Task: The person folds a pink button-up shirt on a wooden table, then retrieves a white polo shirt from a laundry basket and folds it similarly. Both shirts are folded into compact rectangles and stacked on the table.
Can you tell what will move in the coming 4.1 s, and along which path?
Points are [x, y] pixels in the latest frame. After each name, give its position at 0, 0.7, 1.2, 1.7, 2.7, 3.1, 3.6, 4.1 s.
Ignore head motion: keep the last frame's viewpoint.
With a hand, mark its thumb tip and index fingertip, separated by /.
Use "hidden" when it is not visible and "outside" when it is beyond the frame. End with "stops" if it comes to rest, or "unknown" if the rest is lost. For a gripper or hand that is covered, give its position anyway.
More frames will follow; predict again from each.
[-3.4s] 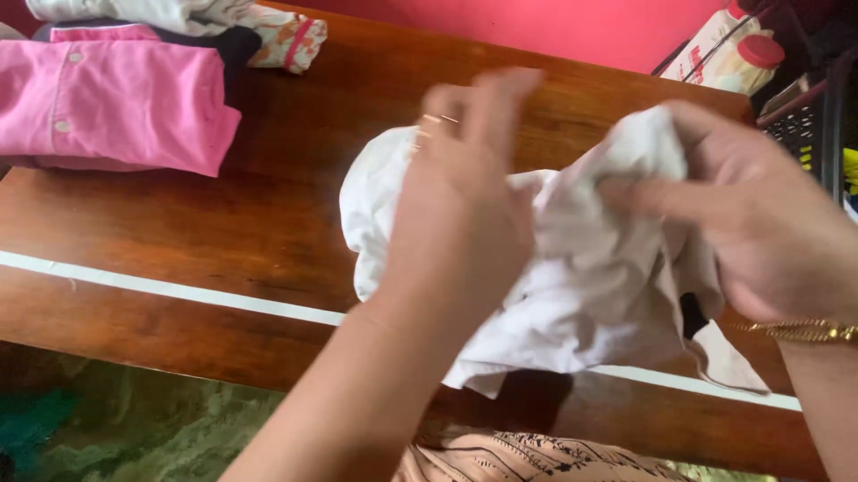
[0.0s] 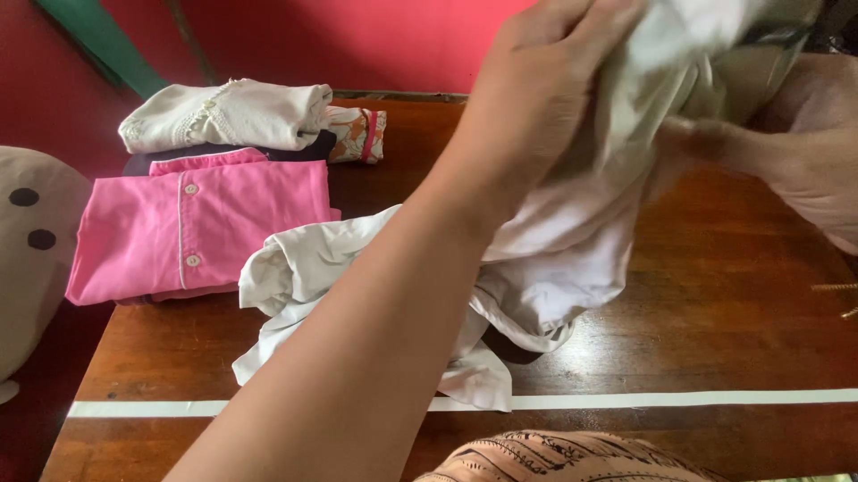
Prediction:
white polo shirt with blue print: [550, 234] [478, 243] [584, 223] [534, 152] [563, 60] [529, 227] [546, 254] [540, 258]
left hand: [625, 5]/[655, 35] [448, 191]/[495, 165] [505, 251]/[493, 221] [290, 24]/outside [366, 21]/outside [444, 276]/[423, 266] [473, 327]/[476, 295] [447, 262]/[427, 213]
right hand: [667, 140]/[643, 119] [598, 143]/[577, 131] unknown

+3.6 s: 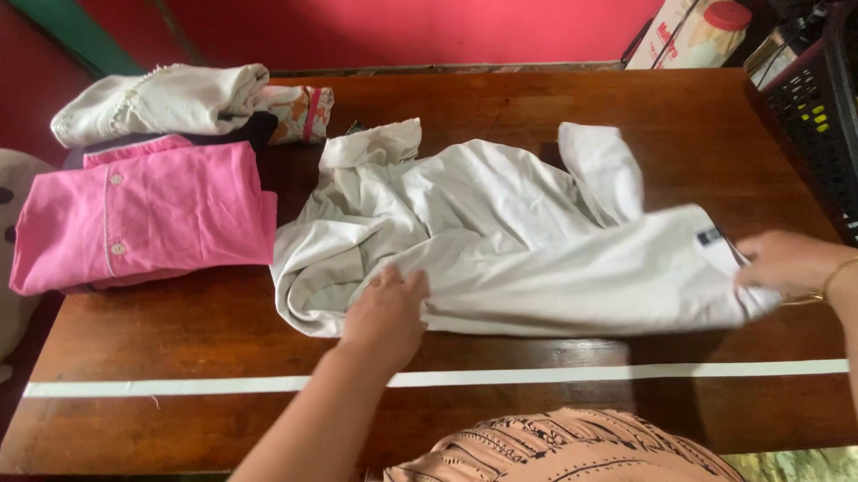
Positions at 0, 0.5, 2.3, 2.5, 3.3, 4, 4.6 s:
white polo shirt with blue print: [496, 248] [486, 253] [498, 191] [515, 184] [534, 200] [510, 179] [528, 164]
left hand: [414, 325]/[418, 293] [386, 261]/[365, 213] [450, 267]/[456, 263] [352, 238]/[346, 242] [364, 237]/[387, 228] [416, 251]/[416, 219] [598, 259]/[630, 195]
right hand: [749, 285]/[735, 274] [598, 219]/[634, 163] [639, 218]/[625, 203] [725, 238]/[700, 219] [709, 222]/[703, 225] [652, 242]/[620, 218] [724, 198]/[713, 191]

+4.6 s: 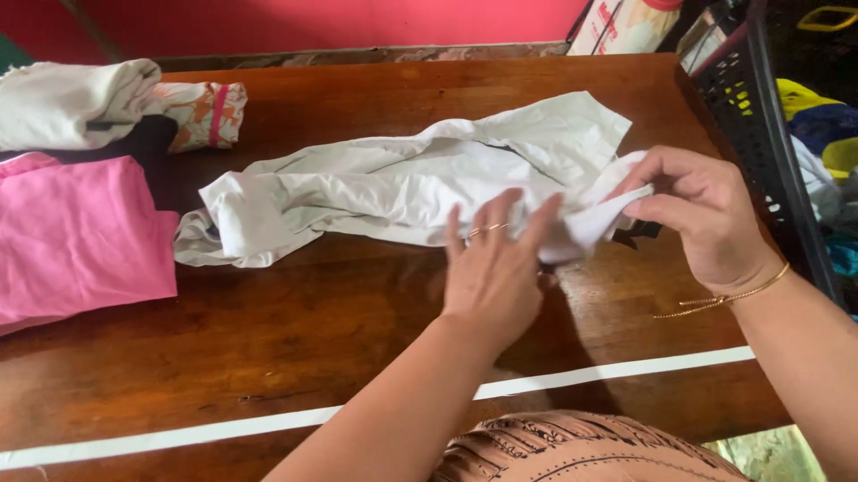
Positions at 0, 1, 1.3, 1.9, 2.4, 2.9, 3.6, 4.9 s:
white polo shirt with blue print: [436, 181] [453, 197] [457, 197] [451, 191] [466, 228] [455, 211] [453, 207] [452, 202]
left hand: [519, 276]/[545, 207] [470, 298]/[479, 269] [493, 206]/[497, 208] [467, 226]/[457, 230] [468, 259]/[437, 280] [470, 204]/[448, 177] [461, 293]/[455, 279] [492, 231]/[472, 167]
right hand: [633, 210]/[621, 203] [603, 270]/[578, 248] [633, 198]/[618, 190] [657, 197]/[655, 193] [673, 264]/[677, 275] [574, 228]/[583, 182] [636, 285]/[642, 259] [644, 229]/[654, 225]

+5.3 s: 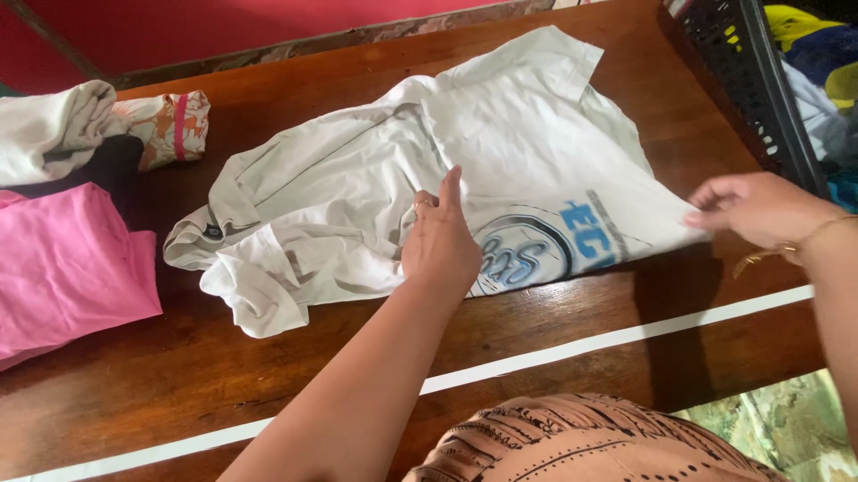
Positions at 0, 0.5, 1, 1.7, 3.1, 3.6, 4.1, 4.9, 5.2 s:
white polo shirt with blue print: [436, 187] [444, 192] [422, 202] [422, 211] [448, 186] [444, 194] [448, 187] stops
left hand: [448, 250]/[454, 173] [456, 277]/[473, 203] [336, 289]/[342, 252] [170, 285]/[141, 270] [279, 249]/[231, 226] [247, 302]/[235, 276] [291, 345]/[315, 299] [234, 245]/[224, 249] [228, 268]/[194, 224]
right hand: [689, 227]/[693, 224] [683, 275]/[710, 272] [518, 226]/[516, 188] [518, 209]/[500, 189] [484, 209]/[479, 176] [523, 208]/[523, 205] [531, 240]/[525, 223] [530, 188]/[526, 177] [526, 263]/[525, 252]

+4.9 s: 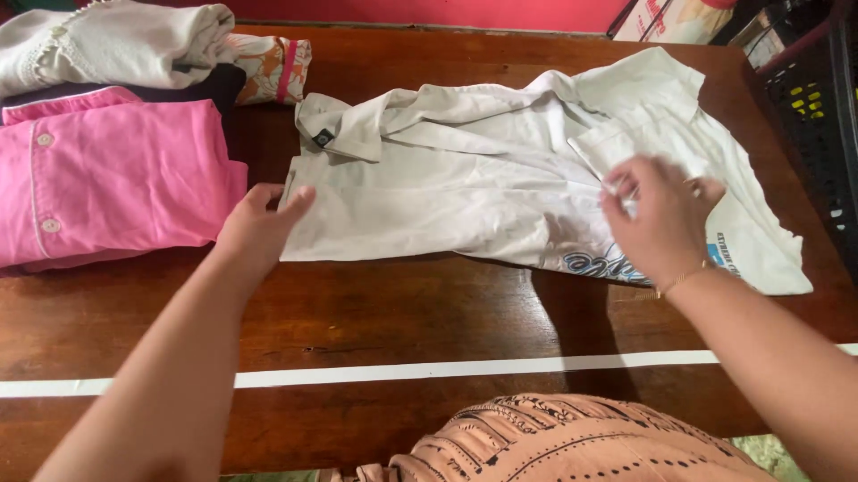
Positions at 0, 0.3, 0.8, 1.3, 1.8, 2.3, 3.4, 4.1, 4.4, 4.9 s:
white polo shirt with blue print: [530, 174] [531, 176] [527, 198] [526, 196] [532, 197] [524, 192] [528, 199] [499, 176] [519, 191] [534, 188]
left hand: [308, 191]/[284, 195] [291, 214]/[266, 161] [288, 258]/[250, 216] [265, 249]/[252, 206] [281, 262]/[257, 213] [474, 264]/[480, 228] [620, 295]/[618, 282] [559, 134]/[558, 124] [607, 116]/[615, 91] [642, 218]/[622, 192]
right hand: [606, 197]/[605, 185] [581, 270]/[581, 259] [590, 275]/[585, 269] [591, 236]/[591, 226] [582, 269]/[579, 229] [687, 266]/[692, 256] [760, 266]/[738, 246] [682, 136]/[683, 117] [755, 131]/[747, 117] [754, 224]/[756, 212]

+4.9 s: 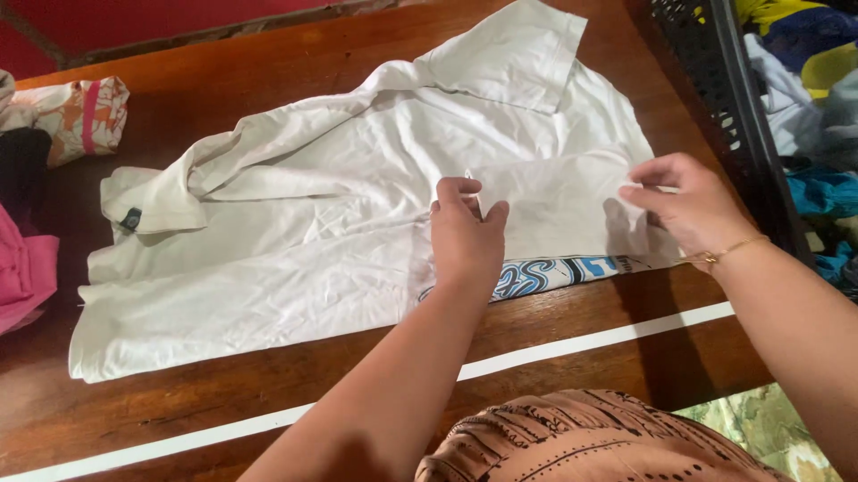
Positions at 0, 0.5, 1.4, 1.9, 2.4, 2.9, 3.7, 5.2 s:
white polo shirt with blue print: [389, 201] [386, 202] [407, 203] [406, 214] [389, 214] [383, 205] [385, 197] [422, 221]
left hand: [500, 214]/[477, 188] [491, 251]/[495, 187] [422, 255]/[394, 206] [255, 304]/[207, 273] [243, 241]/[203, 229] [212, 239]/[165, 182] [455, 109]/[502, 147] [465, 291]/[457, 268]
right hand: [631, 192]/[635, 176] [643, 210]/[630, 162] [599, 202]/[605, 159] [488, 217]/[491, 173] [438, 184]/[436, 153] [544, 114]/[537, 106] [523, 162]/[517, 172] [602, 201]/[589, 221]

